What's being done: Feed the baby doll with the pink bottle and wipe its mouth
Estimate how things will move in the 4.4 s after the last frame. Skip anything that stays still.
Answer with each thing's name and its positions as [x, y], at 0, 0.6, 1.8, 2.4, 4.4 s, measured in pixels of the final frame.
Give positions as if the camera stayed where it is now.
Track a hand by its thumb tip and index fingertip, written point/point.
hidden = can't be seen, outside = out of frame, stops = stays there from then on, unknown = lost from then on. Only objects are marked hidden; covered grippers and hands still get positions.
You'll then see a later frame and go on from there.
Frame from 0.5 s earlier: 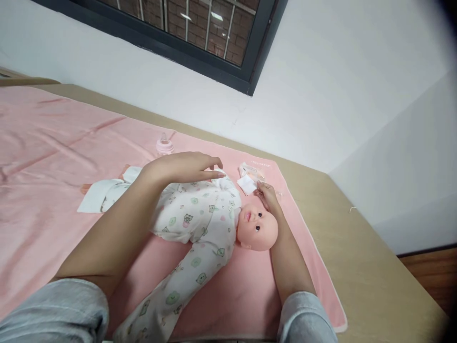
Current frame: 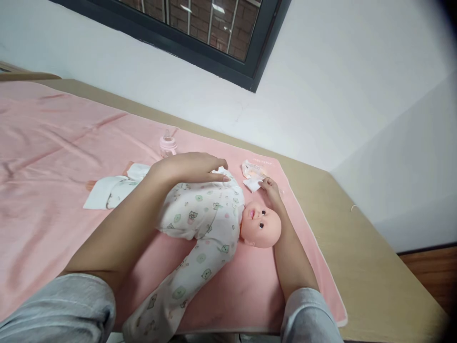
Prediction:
folded white wipe: [252, 184] [258, 178] [255, 183] [247, 211] [248, 204]
left hand: [227, 178]/[225, 172] [250, 181]/[256, 157] [262, 185]/[264, 181] [252, 214]/[242, 213] [245, 204]/[240, 209]
right hand: [258, 182]/[266, 185] [264, 172]/[269, 172] [253, 178]/[265, 154] [268, 173]/[271, 169] [264, 187]/[263, 185]

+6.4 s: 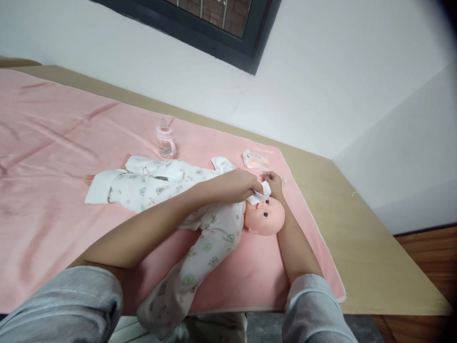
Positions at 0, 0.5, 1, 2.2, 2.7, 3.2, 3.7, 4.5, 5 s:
folded white wipe: [260, 193] [256, 192] [251, 201] [251, 202] [251, 202] [250, 199] [250, 195] [254, 190] [259, 198]
left hand: [249, 192]/[249, 202] [244, 190]/[246, 201] [243, 201]/[246, 208] [251, 204]/[245, 203] [249, 204]/[245, 203] [247, 201]/[244, 199] [247, 197]/[243, 193] [250, 194]/[245, 195] [254, 200]/[256, 204]

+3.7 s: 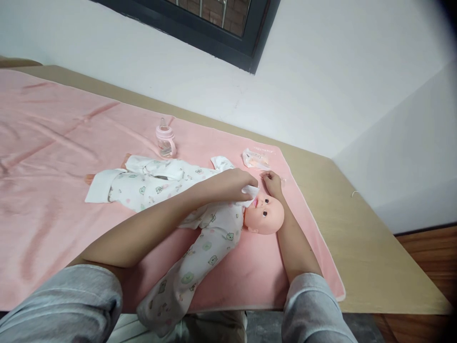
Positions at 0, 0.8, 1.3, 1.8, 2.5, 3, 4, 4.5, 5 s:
folded white wipe: [249, 194] [254, 190] [258, 197] [257, 195] [247, 159] [245, 165] [257, 156] stops
left hand: [246, 196]/[242, 192] [249, 193]/[244, 194] [253, 199]/[255, 203] [250, 196]/[244, 196] [237, 161]/[242, 162] [230, 155]/[232, 156] [153, 107]/[141, 96] [153, 130]/[146, 112] [168, 147]/[162, 123]
right hand: [265, 177]/[262, 175] [265, 177]/[262, 175] [265, 178]/[262, 175] [264, 176]/[261, 175] [268, 162]/[262, 160] [262, 164]/[250, 159] [264, 157]/[264, 152] [285, 170]/[283, 165] [275, 180]/[287, 174]

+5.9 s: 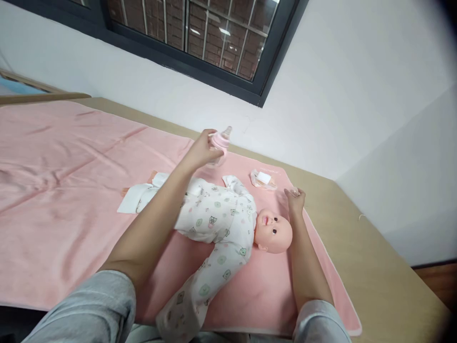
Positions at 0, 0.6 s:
pink baby bottle: [218, 147] [266, 180]
clear bottle cap: [294, 193] [292, 173]
left hand: [223, 155]/[218, 134] [268, 192]/[267, 155]
right hand: [285, 188]/[296, 188] [280, 184]/[296, 158]

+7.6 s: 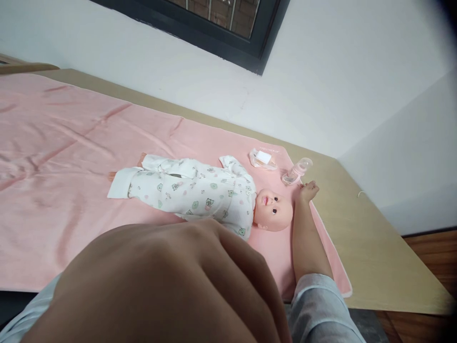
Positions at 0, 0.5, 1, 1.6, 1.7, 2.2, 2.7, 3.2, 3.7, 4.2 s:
pink baby bottle: [293, 174] [293, 174] [295, 173] [299, 165] [302, 159] [270, 158] [259, 160] [202, 126] [181, 135] [178, 139]
clear bottle cap: [306, 164] [306, 164] [304, 164] [309, 156] [311, 150] [288, 136] [289, 147] [318, 150] [288, 178] hidden
right hand: [313, 183]/[309, 184] [313, 178]/[310, 177] [291, 173]/[312, 165] [292, 166]/[320, 158] [293, 161]/[322, 150] [266, 170]/[307, 125] [275, 166]/[313, 127] [305, 154]/[325, 145] [282, 180]/[294, 174] [287, 176]/[296, 174]

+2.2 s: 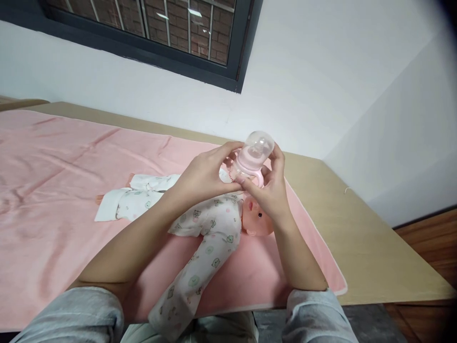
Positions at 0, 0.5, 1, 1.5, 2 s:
pink baby bottle: [247, 167] [239, 169] [187, 144] [169, 153] [167, 157]
clear bottle cap: [259, 147] [261, 156] [296, 155] [277, 183] hidden
left hand: [247, 184]/[249, 150] [240, 183]/[246, 157] [191, 149]/[192, 134] [168, 163]/[168, 146] [168, 168]/[163, 150]
right hand: [240, 178]/[271, 136] [245, 175]/[276, 138] [284, 159]/[301, 150] [271, 186]/[282, 179] [275, 181]/[284, 179]

